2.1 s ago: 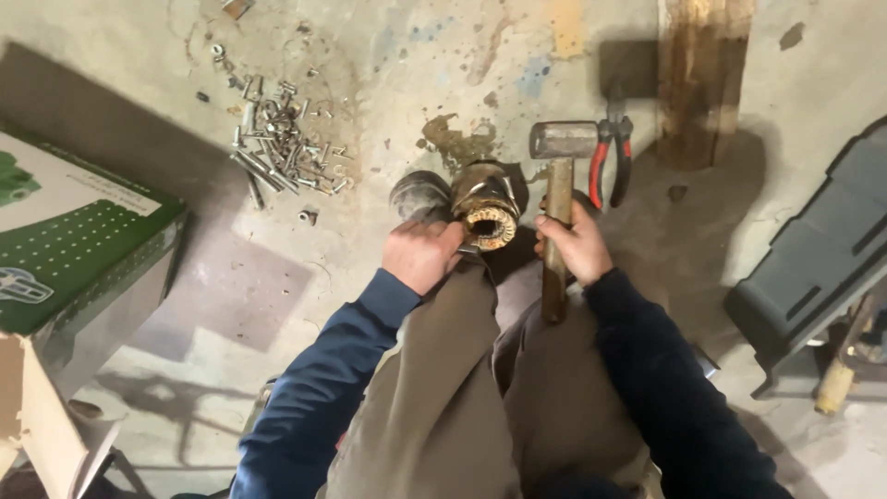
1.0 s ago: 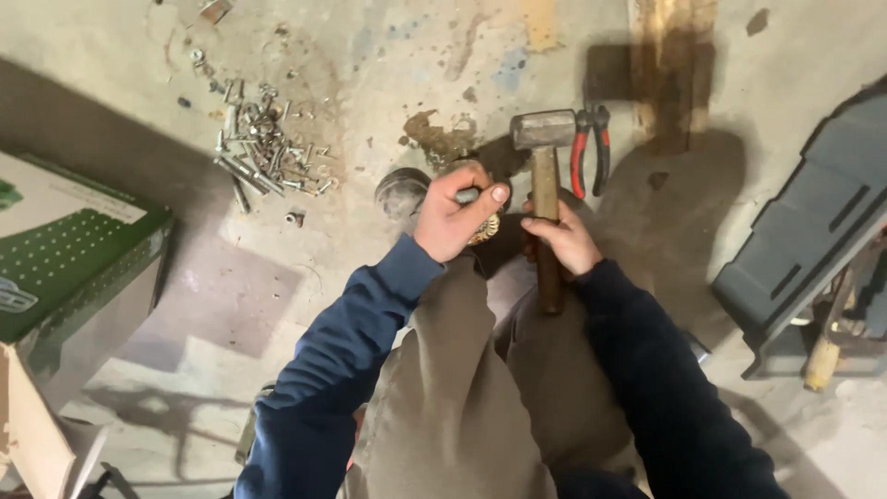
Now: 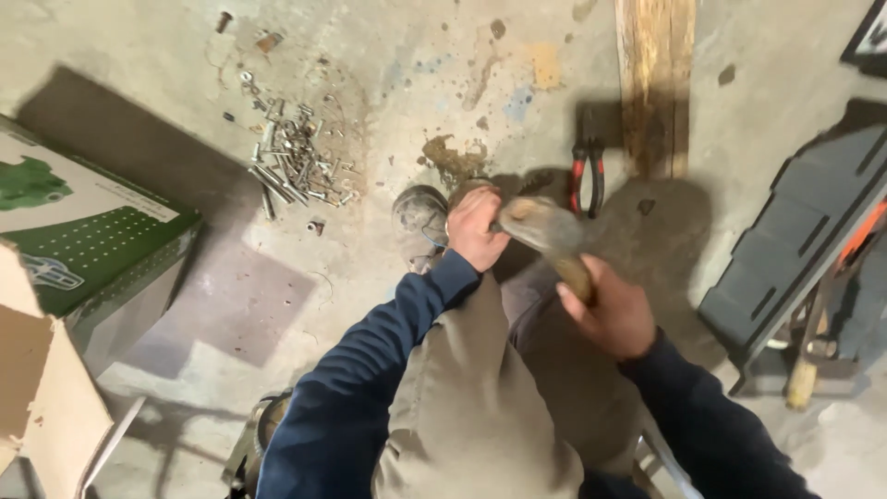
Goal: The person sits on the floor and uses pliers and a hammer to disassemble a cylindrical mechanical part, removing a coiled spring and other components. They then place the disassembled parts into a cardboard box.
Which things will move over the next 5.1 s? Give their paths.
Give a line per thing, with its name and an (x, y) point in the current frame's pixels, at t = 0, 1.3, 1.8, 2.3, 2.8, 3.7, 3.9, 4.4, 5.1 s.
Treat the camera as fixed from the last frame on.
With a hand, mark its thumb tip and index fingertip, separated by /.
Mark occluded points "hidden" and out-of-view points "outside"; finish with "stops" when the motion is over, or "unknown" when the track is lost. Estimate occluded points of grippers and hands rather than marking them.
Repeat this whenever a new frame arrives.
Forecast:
small sledgehammer with wooden handle: (561, 255) (673, 295) (611, 278) (750, 278) (607, 315) (584, 293) (578, 286) (570, 280) (557, 266)
flat dark steel chisel: (496, 226) (516, 229) (516, 240) (449, 203) (472, 212) (409, 235) (397, 239) (398, 241) (395, 225)
left hand: (508, 223)/(499, 210) (528, 232)/(517, 224) (521, 242)/(516, 226) (466, 193)/(465, 212) (503, 204)/(489, 219) (487, 291)/(456, 271) (464, 278)/(441, 264) (463, 279)/(441, 266) (464, 269)/(438, 265)
right hand: (567, 293)/(585, 265) (614, 330)/(635, 305) (605, 333)/(622, 319) (679, 320)/(694, 300) (607, 324)/(591, 330) (581, 297)/(561, 301) (576, 292)/(556, 295) (567, 289)/(551, 291) (550, 278)/(542, 280)

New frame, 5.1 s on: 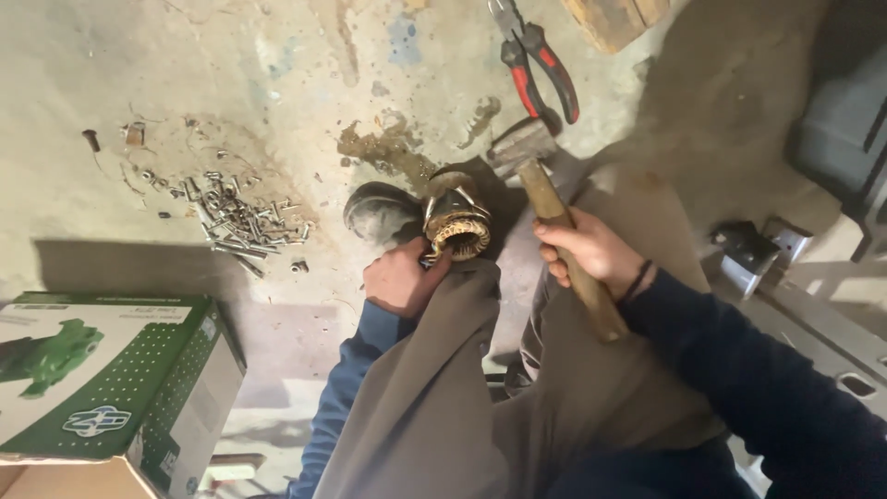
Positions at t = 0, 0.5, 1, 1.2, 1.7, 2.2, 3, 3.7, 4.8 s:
small sledgehammer with wooden handle: (549, 208) (497, 137) (496, 131) (496, 131) (496, 131) (499, 134) (508, 127) (511, 126) (505, 148)
cylindrical metal motor housing with copper windings: (457, 216) (457, 216) (414, 183) (367, 155) (326, 183) (288, 219) stops
flat dark steel chisel: (359, 243) (351, 233) (333, 249) (326, 263) (344, 246) (314, 164) (257, 179) (244, 182) (318, 121)
left hand: (449, 254)/(423, 259) (446, 239)/(413, 220) (420, 221)/(394, 221) (400, 219)/(372, 205) (364, 243)/(349, 230) (352, 161)/(348, 157) (291, 172)/(295, 164) (268, 174)/(277, 164) (341, 89)/(333, 83)
right hand: (543, 227)/(539, 230) (483, 169)/(504, 136) (455, 219)/(424, 175) (443, 187)/(389, 180) (437, 201)/(392, 183) (518, 160)/(517, 127) (507, 160)/(512, 129) (507, 160)/(512, 130) (503, 189)/(508, 175)

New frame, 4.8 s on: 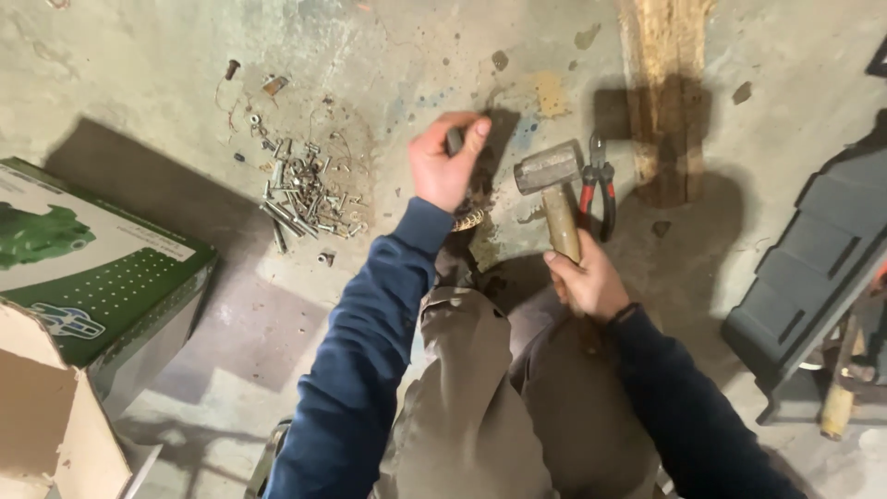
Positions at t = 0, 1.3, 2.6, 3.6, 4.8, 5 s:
small sledgehammer with wooden handle: (561, 226) (573, 262) (556, 254) stops
cylindrical metal motor housing with copper windings: (471, 194) (487, 193) (455, 205) stops
flat dark steel chisel: (455, 140) (391, 202) (426, 107) (466, 116) (444, 108) (457, 116)
left hand: (488, 128)/(482, 121) (470, 229)/(473, 134) (463, 102)/(476, 105) (492, 91)/(493, 106) (469, 107)/(475, 103) (481, 115)/(487, 110)
right hand: (550, 254)/(553, 246) (561, 274)/(562, 273) (545, 267)/(547, 267) stops

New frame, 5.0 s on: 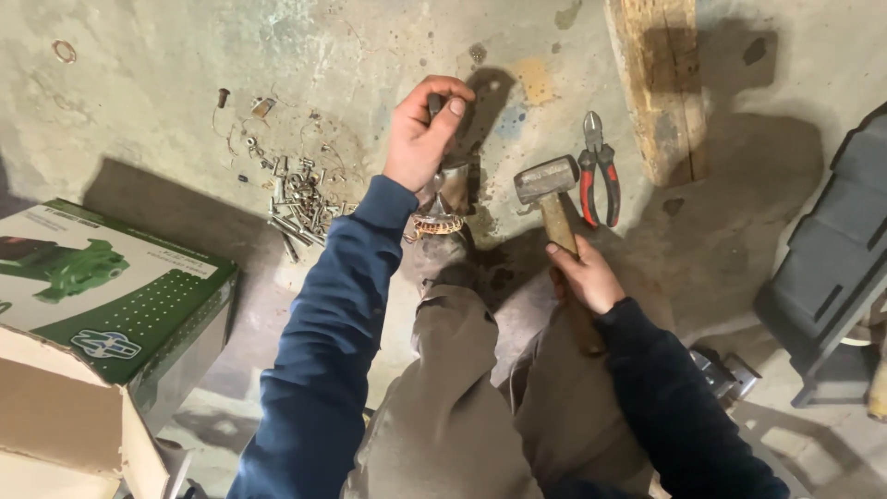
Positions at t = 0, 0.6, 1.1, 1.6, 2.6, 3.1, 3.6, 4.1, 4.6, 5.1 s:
small sledgehammer with wooden handle: (560, 233) (560, 233) (561, 231) (633, 35) (634, 182) (619, 189) (596, 204) (652, 19) (624, 72) (597, 246)
flat dark steel chisel: (435, 107) (426, 106) (429, 109) (456, 100) (390, 81) (406, 103) (419, 101) (442, 109) (449, 112) (396, 96)
left hand: (459, 103)/(465, 97) (451, 103)/(457, 98) (457, 107)/(463, 92) (465, 116)/(446, 54) (415, 78)/(384, 11) (432, 97)/(407, 40) (437, 94)/(417, 49) (454, 110)/(434, 57) (460, 118)/(447, 66) (423, 87)/(406, 37)
right hand: (551, 247)/(554, 252) (550, 246)/(553, 249) (551, 247)/(554, 249) (647, 111)/(666, 63) (630, 209)/(620, 215) (614, 217)/(607, 222) (592, 227)/(593, 232) (669, 83)/(691, 80) (603, 138)/(624, 130) (594, 267)/(587, 270)

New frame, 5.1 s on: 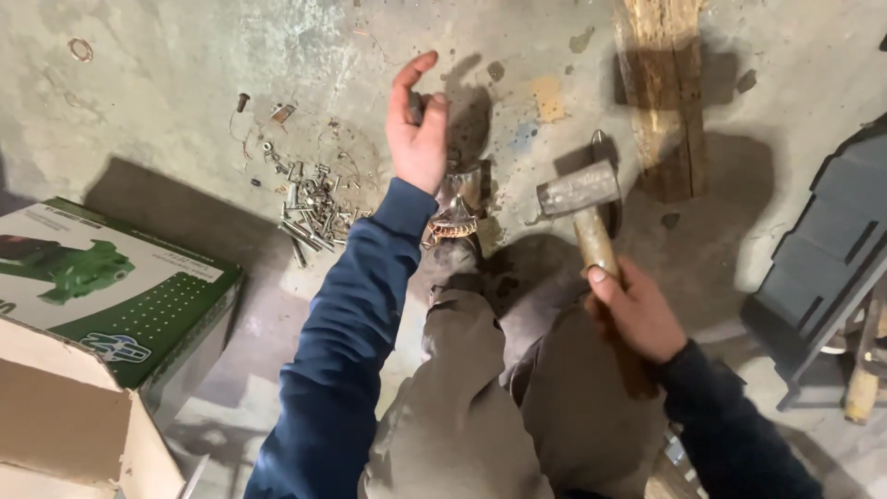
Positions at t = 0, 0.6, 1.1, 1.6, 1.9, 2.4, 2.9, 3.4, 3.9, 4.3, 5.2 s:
small sledgehammer with wooden handle: (599, 254) (561, 277) (567, 275) (563, 273) (563, 272) (824, 121) (838, 242) (627, 314) (590, 301) (585, 298) (550, 165)
flat dark steel chisel: (416, 108) (429, 117) (449, 132) (445, 141) (448, 146) (459, 153) (476, 194) (321, 207) (449, 133) (465, 127) (486, 155)
left hand: (441, 101)/(429, 54) (456, 100)/(462, 89) (473, 126)/(468, 131) (477, 127)/(479, 104) (476, 128)/(479, 107) (471, 138)/(464, 94) (485, 178)/(463, 115) (334, 211)/(333, 180) (463, 147)/(456, 145) (482, 135)/(471, 138) (503, 146)/(494, 153)
right hand: (597, 273)/(588, 276) (557, 292)/(551, 300) (559, 289)/(555, 297) (551, 290)/(552, 297) (554, 290)/(555, 297) (684, 220)/(692, 178) (735, 270)/(744, 261) (644, 317)/(623, 320) (590, 307)/(583, 320) (588, 304)/(580, 319) (590, 207)/(607, 180)

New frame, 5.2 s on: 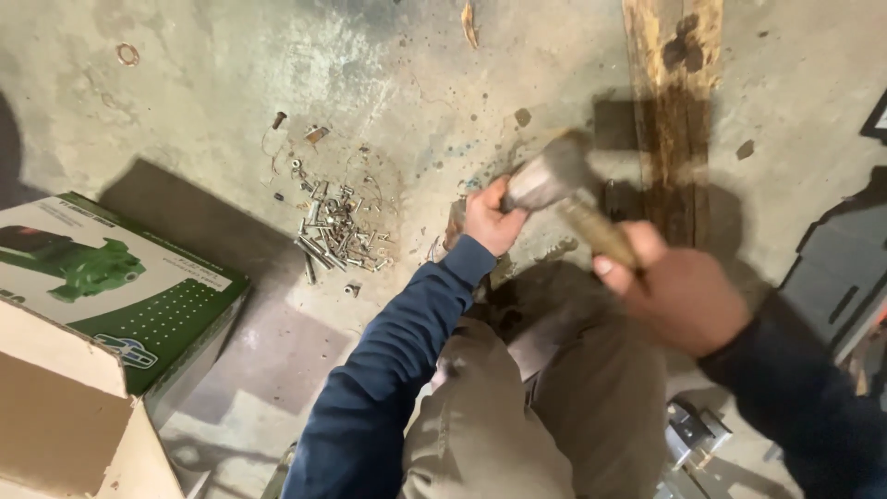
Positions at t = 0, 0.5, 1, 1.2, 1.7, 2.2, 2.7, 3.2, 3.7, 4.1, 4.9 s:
small sledgehammer with wooden handle: (593, 226) (693, 209) outside (591, 238) (826, 225) (561, 321) (556, 311) (554, 346) stops
cylindrical metal motor housing with copper windings: (457, 229) (457, 229) (457, 229) (457, 229) (457, 229) (457, 229) (457, 229) (474, 231) (473, 229) (475, 208) (474, 195)
flat dark steel chisel: (507, 202) (516, 195) (510, 192) (519, 187) (450, 162) (388, 143) (384, 200) (359, 211) stops
left hand: (525, 197)/(516, 202) (532, 191)/(526, 190) (524, 189)/(519, 183) (529, 193)/(524, 175) (473, 157)/(471, 178) (407, 137)/(407, 144) (389, 215)/(378, 184) (474, 276)/(461, 195) (471, 264)/(469, 195) (474, 247)/(464, 169) (482, 233)/(446, 148)
right hand: (611, 262)/(625, 238) (699, 263)/(719, 267) (701, 278)/(735, 223) (628, 273)/(657, 242) (741, 277)/(722, 268) (560, 333)/(556, 334) (553, 315)/(556, 324) (510, 274)/(528, 253) (485, 243)/(501, 196) (487, 212)/(495, 179) (503, 185)/(496, 172)

